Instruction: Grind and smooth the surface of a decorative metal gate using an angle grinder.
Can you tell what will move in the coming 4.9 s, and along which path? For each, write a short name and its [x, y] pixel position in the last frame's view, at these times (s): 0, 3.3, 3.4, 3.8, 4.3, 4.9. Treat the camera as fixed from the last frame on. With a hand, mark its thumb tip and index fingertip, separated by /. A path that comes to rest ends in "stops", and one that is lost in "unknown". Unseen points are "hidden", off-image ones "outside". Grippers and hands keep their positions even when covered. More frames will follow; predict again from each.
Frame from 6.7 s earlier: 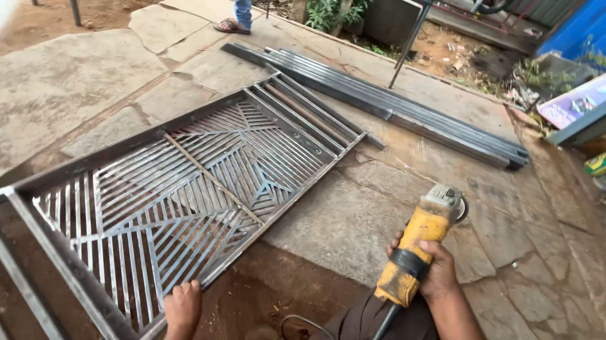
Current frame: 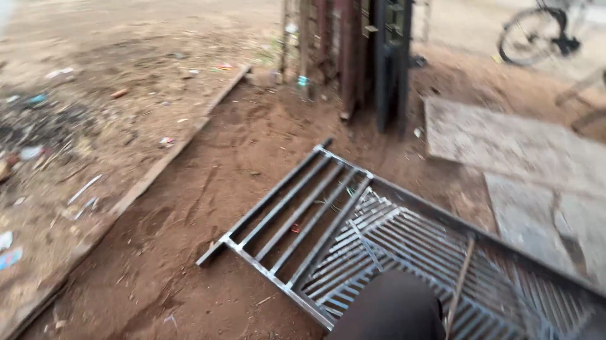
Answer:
yellow angle grinder: hidden outside outside [487, 338] outside outside
right hand: [531, 326]/[530, 307] outside outside outside/[498, 339] outside outside

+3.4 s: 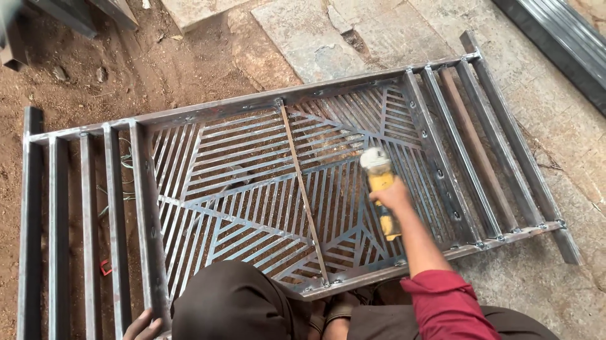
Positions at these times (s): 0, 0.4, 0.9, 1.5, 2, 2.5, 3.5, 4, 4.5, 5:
yellow angle grinder: [382, 189] [363, 191] [354, 213] [366, 230] [368, 229] [379, 249] [374, 247] [400, 256] [375, 248] [375, 243]
left hand: [161, 334]/[158, 319] [160, 333]/[159, 320] [209, 328]/[199, 321] [252, 333]/[213, 316] [247, 327]/[208, 314] [251, 330]/[211, 317] [247, 329]/[211, 319] [243, 329]/[206, 316] [238, 332]/[202, 322] [232, 336]/[195, 325]
right hand: [370, 198]/[389, 182] [354, 204]/[371, 184] [353, 231]/[360, 200] [374, 252]/[366, 221] [376, 250]/[365, 216] [388, 264]/[373, 237] [383, 264]/[368, 236] [415, 272]/[395, 245] [387, 268]/[374, 242] [385, 265]/[373, 234]

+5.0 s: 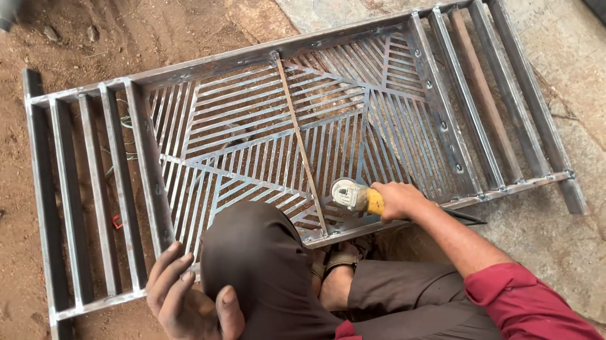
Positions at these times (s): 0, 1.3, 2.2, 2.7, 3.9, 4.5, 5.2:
yellow angle grinder: [375, 201] [356, 208] [377, 212] [394, 218] [418, 222] [429, 210] [413, 216]
left hand: [224, 282]/[186, 273] [232, 286]/[194, 274] [236, 291]/[197, 282] [259, 292]/[217, 277] [252, 267]/[216, 253] [231, 267]/[204, 258] [210, 279]/[207, 266]
right hand: [384, 222]/[373, 192] [361, 231]/[362, 203] [378, 230]/[379, 203] [400, 236]/[395, 209] [427, 237]/[417, 213] [435, 230]/[426, 201] [416, 237]/[414, 210]

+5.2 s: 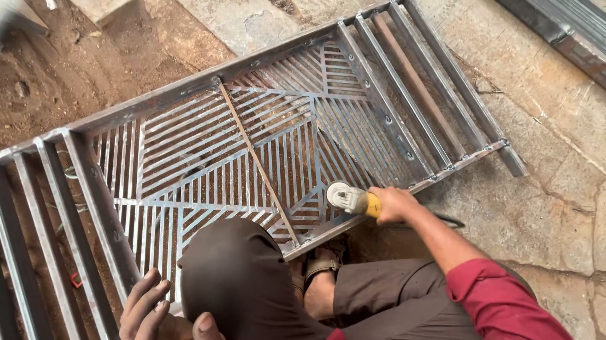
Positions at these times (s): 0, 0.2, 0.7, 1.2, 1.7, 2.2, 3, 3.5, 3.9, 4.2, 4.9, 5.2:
yellow angle grinder: [372, 204] [381, 180] [387, 198] [378, 210] [341, 174] [289, 143] [272, 139] [301, 119] [322, 113] [289, 116] [289, 101] [287, 99]
left hand: [170, 312]/[164, 299] [163, 311]/[159, 298] [196, 323]/[166, 304] [169, 318]/[163, 309] [167, 240]/[156, 227] [237, 222]/[186, 215] [239, 222]/[188, 217] [241, 221]/[191, 216] [241, 222]/[190, 215] [241, 221]/[192, 216] stops
right hand: [379, 223]/[373, 198] [381, 198]/[384, 168] [386, 214]/[386, 192] [381, 226]/[376, 206] [338, 189]/[342, 166] [282, 155]/[294, 131] [267, 153]/[277, 127] [291, 130]/[303, 113] [311, 120]/[327, 105] [281, 127]/[290, 109] [280, 110]/[287, 96] [280, 109]/[289, 91]

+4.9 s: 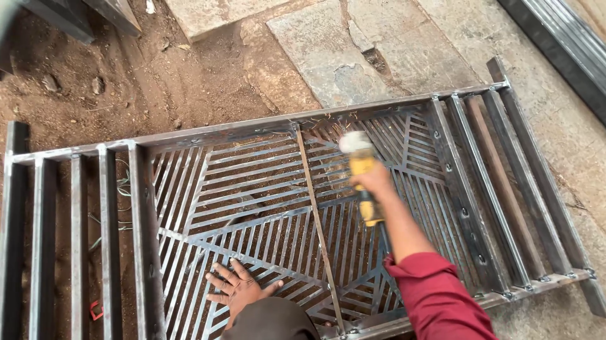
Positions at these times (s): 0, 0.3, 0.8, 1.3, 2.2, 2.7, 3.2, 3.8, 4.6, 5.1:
yellow angle grinder: [363, 175] [360, 171] [347, 167] [329, 161] [355, 160] [384, 161] [404, 171] [397, 166] [397, 167] [421, 177]
right hand: [352, 182]/[360, 168] [350, 179]/[363, 162] [339, 175]/[352, 158] [322, 171]/[336, 152] [348, 173]/[363, 152] [374, 168]/[383, 157] [393, 175]/[403, 164] [387, 171]/[392, 165] [387, 175]/[390, 164] [412, 185]/[413, 172]

